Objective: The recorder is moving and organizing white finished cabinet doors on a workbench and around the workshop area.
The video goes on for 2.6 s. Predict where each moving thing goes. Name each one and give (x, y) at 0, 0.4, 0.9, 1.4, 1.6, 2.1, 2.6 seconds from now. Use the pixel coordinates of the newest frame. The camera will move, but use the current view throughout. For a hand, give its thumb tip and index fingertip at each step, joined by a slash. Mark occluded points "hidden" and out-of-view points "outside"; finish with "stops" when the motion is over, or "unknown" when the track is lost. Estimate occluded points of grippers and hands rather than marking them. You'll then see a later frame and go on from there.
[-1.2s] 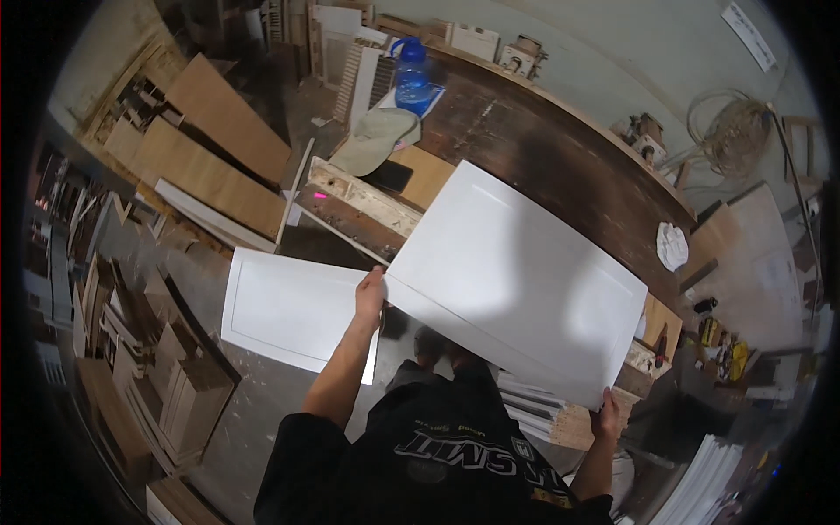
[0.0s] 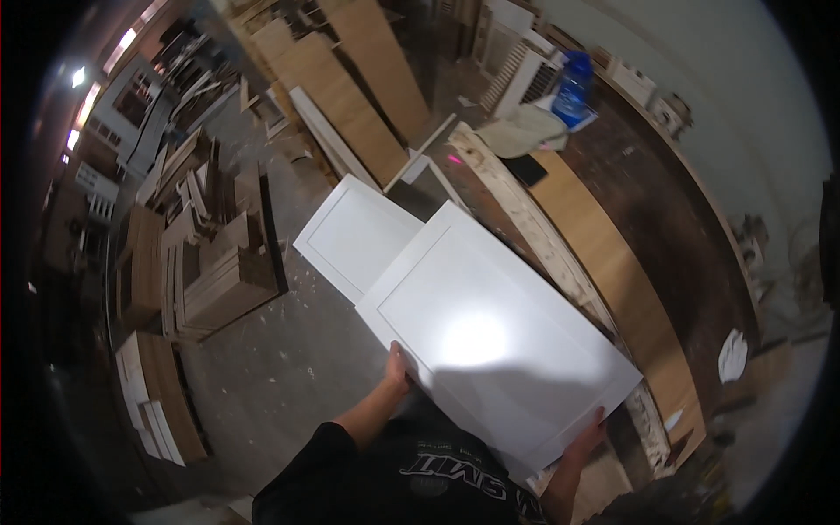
white cabinet door: (492, 335) (412, 289) (384, 261) (377, 259) stops
left hand: (395, 338)/(410, 346) (338, 306)/(351, 307) (322, 277)/(331, 281) (338, 322)/(338, 329) (356, 354)/(359, 360) (385, 352)/(383, 350) (429, 404)/(426, 397)
right hand: (602, 407)/(598, 404) (501, 322)/(508, 325) (459, 284)/(466, 290) (474, 342)/(485, 344) (472, 411)/(477, 409) (505, 492)/(498, 491) (552, 500)/(545, 490)

